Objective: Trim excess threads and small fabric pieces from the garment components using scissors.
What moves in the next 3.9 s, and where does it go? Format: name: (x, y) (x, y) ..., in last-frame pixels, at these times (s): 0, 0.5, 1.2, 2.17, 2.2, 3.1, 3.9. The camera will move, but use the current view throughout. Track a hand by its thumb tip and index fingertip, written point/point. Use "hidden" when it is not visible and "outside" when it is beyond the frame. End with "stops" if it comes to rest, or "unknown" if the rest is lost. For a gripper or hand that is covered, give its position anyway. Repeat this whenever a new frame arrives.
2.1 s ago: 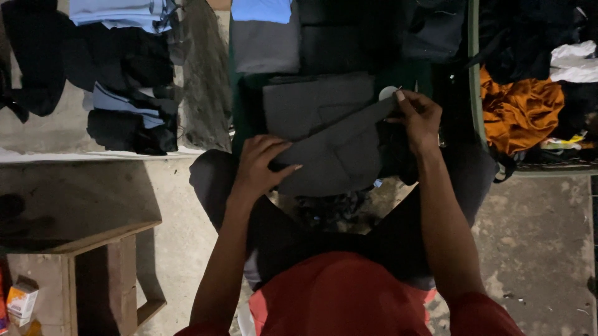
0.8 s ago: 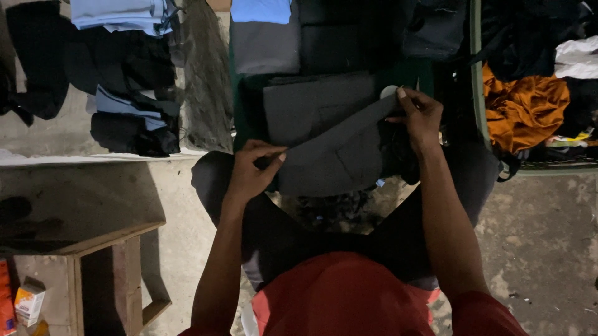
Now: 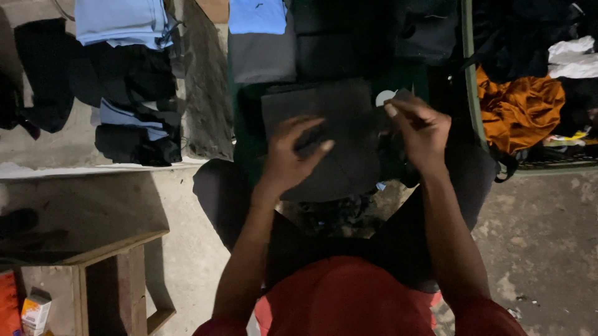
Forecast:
dark gray fabric strip: (348, 125) (371, 137) (365, 149) (367, 150) (367, 150) (364, 156) (366, 169)
left hand: (330, 144)/(322, 119) (376, 151)/(372, 120) (363, 150)/(367, 129) (367, 149)/(359, 114) (367, 147)/(360, 114) (378, 161)/(370, 129) (350, 169)/(351, 173)
right hand: (383, 110)/(386, 101) (373, 132)/(386, 107) (371, 164)/(384, 127) (370, 160)/(374, 152) (371, 160)/(374, 152) (374, 152)/(378, 150) (374, 183)/(372, 174)

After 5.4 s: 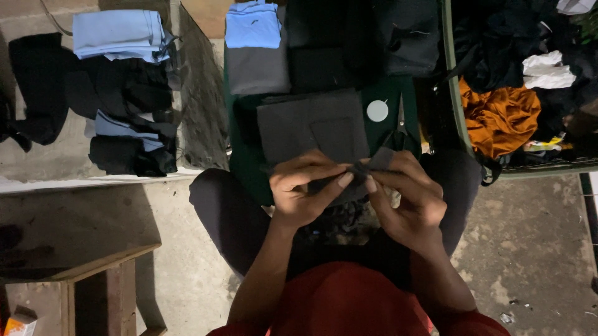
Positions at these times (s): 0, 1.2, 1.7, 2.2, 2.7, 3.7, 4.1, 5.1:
dark gray fabric strip: (357, 175) (359, 175) (360, 178) (359, 177) (360, 170) (367, 166) (368, 154) (367, 142)
left hand: (349, 175)/(347, 167) (354, 173)/(349, 155) (343, 171)/(353, 169) (341, 170)/(352, 170) (348, 169)/(346, 166) (365, 170)/(363, 152) (370, 165)/(369, 142) (368, 163)/(355, 133)
right hand: (364, 173)/(362, 169) (366, 171)/(363, 165) (364, 174)/(362, 169) (357, 175)/(357, 169) (367, 166)/(367, 164) (367, 172)/(370, 158) (377, 158)/(375, 152) (403, 148)/(377, 129)

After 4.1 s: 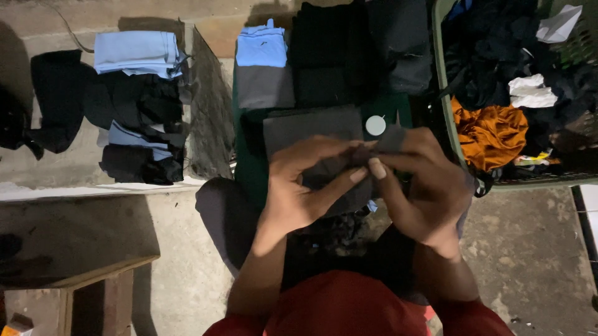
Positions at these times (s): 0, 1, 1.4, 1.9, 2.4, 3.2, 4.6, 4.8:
dark gray fabric strip: (363, 157) (360, 146) (364, 143) (365, 137) (358, 152) (373, 149) (365, 160) (365, 148)
left hand: (364, 167)/(362, 146) (362, 165)/(350, 138) (367, 159)/(359, 132) (366, 155)/(364, 144) (371, 173)/(372, 147) (349, 167)/(351, 150) (371, 187)/(372, 182) (365, 175)/(366, 186)
right hand: (370, 162)/(368, 155) (392, 150)/(369, 134) (397, 155)/(370, 133) (364, 150)/(366, 131) (373, 139)/(368, 135) (409, 125)/(403, 114) (387, 147)/(378, 141) (397, 108)/(396, 109)

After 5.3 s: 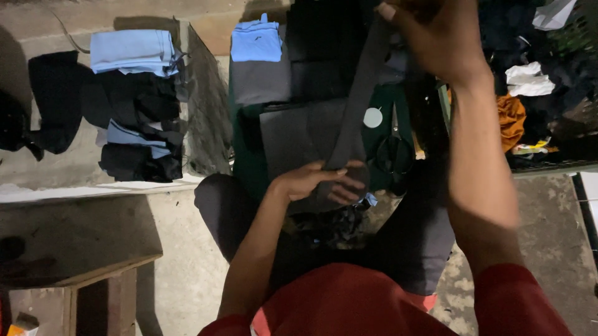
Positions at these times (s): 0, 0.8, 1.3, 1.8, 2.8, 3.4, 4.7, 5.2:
dark gray fabric strip: (355, 117) (339, 146) (331, 166) (333, 161) (336, 160) (329, 158) stops
left hand: (345, 174)/(362, 166) (338, 152)/(385, 147) (337, 152)/(354, 110) (338, 147)/(355, 109) (332, 132)/(357, 133) (317, 123)/(337, 131) (312, 124)/(333, 142) (312, 126)/(333, 144)
right hand: (387, 11)/(396, 2) (331, 89)/(330, 84) (339, 170)/(340, 174) (350, 165)/(346, 161) (338, 166)/(345, 175) (339, 174)/(340, 180) stops

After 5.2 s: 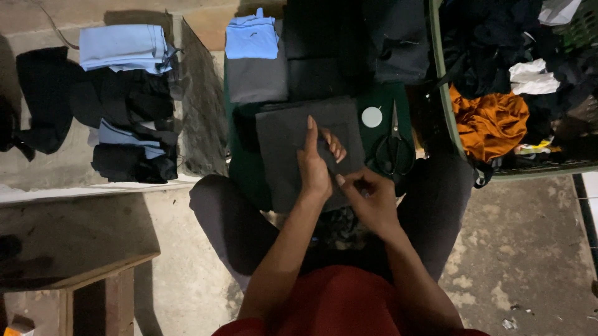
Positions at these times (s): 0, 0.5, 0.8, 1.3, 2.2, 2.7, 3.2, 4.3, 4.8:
dark gray fabric strip: (327, 157) (326, 156) (326, 157) (335, 161) (333, 167) (320, 167) (335, 163) (354, 198) (356, 186)
left hand: (309, 125)/(331, 142) (306, 123)/(327, 142) (310, 119)/(326, 141) (323, 120)/(334, 140) (313, 110)/(334, 114) (306, 106)/(281, 127) (363, 168)/(353, 182) (382, 220)/(365, 231) (359, 193)/(366, 225)
right hand: (338, 177)/(340, 182) (338, 178)/(340, 179) (336, 177)/(339, 179) (342, 172)/(342, 172) (351, 215)/(356, 220) (344, 236)/(343, 238) (371, 194)/(373, 178) (363, 198)/(362, 194) (367, 192)/(358, 189)

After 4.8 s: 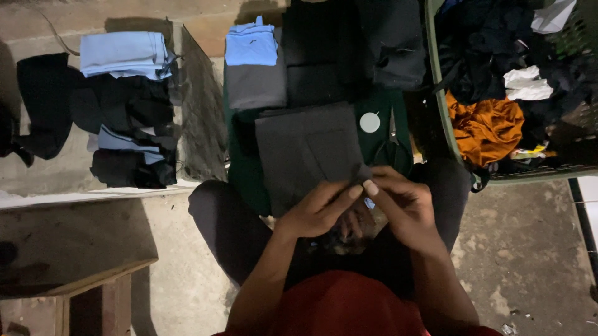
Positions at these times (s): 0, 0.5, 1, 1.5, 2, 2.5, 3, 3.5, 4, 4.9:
dark gray fabric strip: (357, 182) (342, 184) (338, 180) (332, 174) (331, 172) (330, 181) (333, 187) (332, 191) (333, 196) (333, 199)
black-handled scissors: (392, 141) (392, 141) (392, 139) (422, 155) (390, 224) (378, 224) (377, 226) (375, 227) (373, 230) (373, 233)
left hand: (359, 189)/(367, 220) (354, 179)/(357, 192) (344, 180)/(346, 194) (337, 178)/(344, 174) (340, 176)/(349, 175) (346, 184)/(351, 162) (353, 193)/(357, 154) (354, 194)/(358, 155) (353, 199)/(356, 157) (350, 203)/(356, 163)
right hand: (367, 189)/(359, 186) (384, 153)/(381, 155) (382, 158)/(407, 136) (396, 172)/(414, 150) (385, 250)/(373, 210) (379, 249)/(357, 209) (370, 242)/(356, 199) (369, 241)/(356, 196) (368, 248)/(355, 200) (363, 244)/(353, 225)

